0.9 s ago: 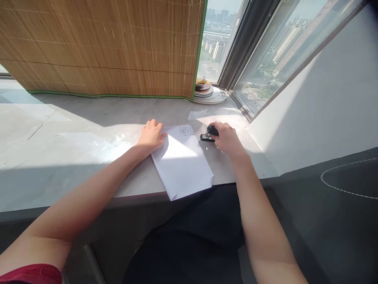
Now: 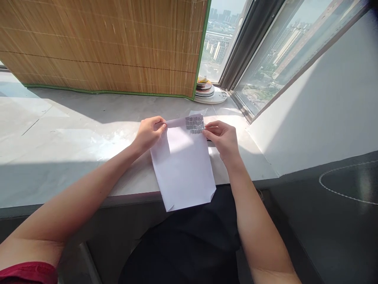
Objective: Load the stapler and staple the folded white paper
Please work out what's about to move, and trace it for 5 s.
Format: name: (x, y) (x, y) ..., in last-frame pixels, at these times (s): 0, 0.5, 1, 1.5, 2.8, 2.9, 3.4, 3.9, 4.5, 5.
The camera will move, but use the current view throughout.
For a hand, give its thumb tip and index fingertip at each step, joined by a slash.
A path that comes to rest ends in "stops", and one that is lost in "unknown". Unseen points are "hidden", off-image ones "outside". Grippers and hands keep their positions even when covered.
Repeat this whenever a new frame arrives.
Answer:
folded white paper: (183, 163) (183, 164) (184, 164) (185, 165) (186, 167) (186, 167) (186, 166) (186, 166) (183, 169) (181, 174)
black stapler with orange button: hidden hidden hidden (225, 136) (225, 136) (225, 136) (225, 136) (225, 136) (214, 134) (208, 138)
left hand: (164, 126)/(166, 129) (164, 124)/(166, 129) (165, 125)/(166, 129) (166, 126)/(167, 130) (168, 127)/(168, 131) (168, 127)/(168, 131) (169, 126)/(169, 131) (168, 127)/(168, 131) (167, 130)/(166, 136) (166, 133)/(165, 137)
right hand: (201, 130)/(205, 129) (203, 129)/(206, 129) (203, 128)/(206, 129) (198, 130)/(202, 128) (193, 136)/(194, 128) (193, 137)/(194, 128) (195, 137)/(194, 131) (193, 135)/(192, 128) (214, 126)/(216, 127) (201, 138)/(200, 133)

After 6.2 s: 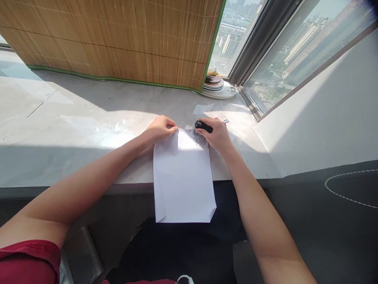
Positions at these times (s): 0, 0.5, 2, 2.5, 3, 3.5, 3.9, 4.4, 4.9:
folded white paper: (184, 176) (186, 175) (185, 176) (181, 164) (174, 162) (176, 159) (177, 159) (226, 157) (234, 159)
black stapler with orange button: (204, 128) (203, 128) (211, 125) (218, 126) (175, 139) (177, 143) (177, 140) (227, 141) (234, 143)
left hand: (176, 131)/(176, 133) (173, 132)/(175, 133) (175, 131)/(175, 135) (170, 123)/(172, 122) (170, 121)/(169, 120) (155, 97)/(147, 109) (155, 96)/(142, 109) (154, 98)/(145, 110) (154, 98)/(141, 109)
right hand: (197, 128)/(195, 125) (198, 128)/(194, 126) (211, 124)/(208, 120) (219, 130)/(220, 127) (174, 145)/(179, 143) (218, 119)/(226, 136) (178, 148)/(179, 143) (226, 145)/(226, 142) (174, 171)/(186, 176)

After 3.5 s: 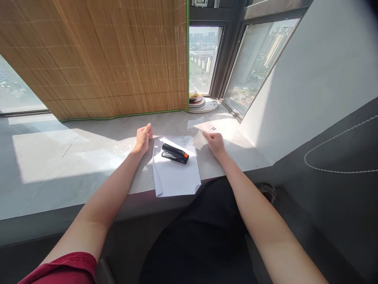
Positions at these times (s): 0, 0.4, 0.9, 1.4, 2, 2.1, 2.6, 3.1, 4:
folded white paper: (176, 167) (177, 167) (219, 158) stops
black stapler with orange button: (175, 154) (174, 151) (216, 145) stops
left hand: (152, 123)/(147, 133) (152, 123)/(144, 133) (152, 124)/(146, 134) (152, 124)/(143, 134) (149, 126)/(150, 132) (151, 127)/(150, 133) (153, 128)/(152, 136) (162, 140)/(164, 145) (166, 140)/(163, 148)
right hand: (202, 129)/(212, 141) (176, 158)/(176, 154) (216, 148)/(216, 145) (175, 176)/(185, 179) (173, 187)/(184, 185) (174, 186)/(184, 185) (175, 186)/(184, 185) (174, 187)/(185, 186) (181, 175)/(195, 178)

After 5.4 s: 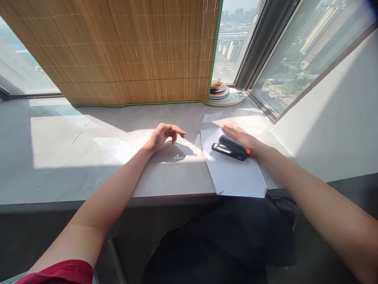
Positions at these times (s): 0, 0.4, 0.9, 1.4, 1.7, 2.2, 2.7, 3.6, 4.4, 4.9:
folded white paper: (233, 163) (174, 165) (158, 165) (158, 165) (158, 166) (203, 166) stops
black stapler with orange button: (231, 148) (173, 150) (156, 150) (156, 150) (153, 148) (201, 149) (203, 150) stops
left hand: (170, 121)/(181, 133) (119, 105)/(130, 106) (107, 103)/(122, 105) (120, 102)/(134, 104) (119, 101)/(134, 105) (167, 116)/(171, 124) (184, 142)/(186, 142) (183, 136)/(186, 140) (177, 145)/(187, 143) (178, 141)/(185, 143)
right hand: (224, 136)/(218, 131) (175, 139)/(172, 131) (178, 123)/(177, 124) (197, 130)/(204, 137) (153, 158)/(155, 152) (202, 156)/(207, 154) (209, 155)/(207, 150) (223, 150)/(226, 158) (222, 148)/(230, 156) (207, 155)/(203, 149)

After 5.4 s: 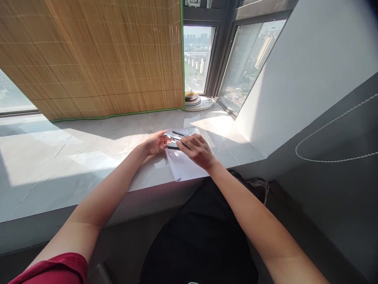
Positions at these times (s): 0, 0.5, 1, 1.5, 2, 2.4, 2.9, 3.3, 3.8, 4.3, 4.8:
black stapler with orange button: (180, 141) (183, 147) (184, 151) (184, 151) (184, 151) (184, 151) (181, 150) (191, 144) (190, 145) (190, 146) (194, 144)
small metal staple strips: hidden (159, 132) (165, 132) (170, 125) (205, 122) stops
left hand: (169, 131)/(171, 138) (161, 130)/(166, 128) (168, 129)/(174, 124) (164, 126)/(172, 125) (150, 133)/(152, 134) (152, 128)/(152, 127) (160, 125)/(162, 125) (177, 139)/(176, 137) (181, 148)/(179, 147) stops
right hand: (184, 146)/(174, 145) (185, 151)/(183, 145) (183, 136)/(177, 132) (173, 126)/(170, 127) (205, 123)/(206, 123) (206, 118)/(206, 120) (180, 155)/(179, 149) (192, 147)/(189, 141) (192, 148)/(189, 143) (192, 147)/(189, 143) (194, 146)/(190, 140)

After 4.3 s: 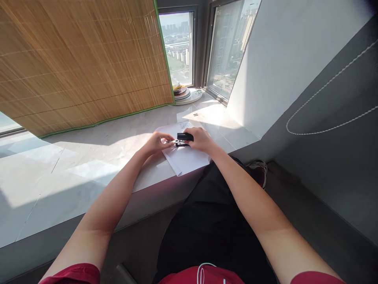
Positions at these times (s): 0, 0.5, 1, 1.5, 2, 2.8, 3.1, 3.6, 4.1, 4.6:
folded white paper: (184, 151) (184, 151) (184, 151) (184, 151) (201, 145) (208, 144) (206, 144) (151, 166) (148, 165) (171, 157)
black stapler with orange button: (185, 140) (188, 137) (177, 142) (176, 142) (194, 136) (203, 137) (202, 137) (143, 158) (141, 158) (164, 150)
left hand: (175, 144)/(174, 144) (174, 143)/(173, 142) (175, 145)/(171, 137) (163, 132)/(161, 130) (153, 121)/(158, 130) (137, 118)/(141, 126) (131, 116)/(134, 128) (94, 120)/(99, 135) (96, 118)/(102, 133) (113, 116)/(116, 133)
right hand: (187, 141)/(183, 137) (189, 140)/(184, 134) (176, 145)/(172, 139) (176, 146)/(173, 140) (191, 140)/(188, 134) (194, 124)/(190, 117) (193, 124)/(190, 118) (139, 140)/(138, 133) (140, 142)/(139, 145) (162, 137)/(155, 137)

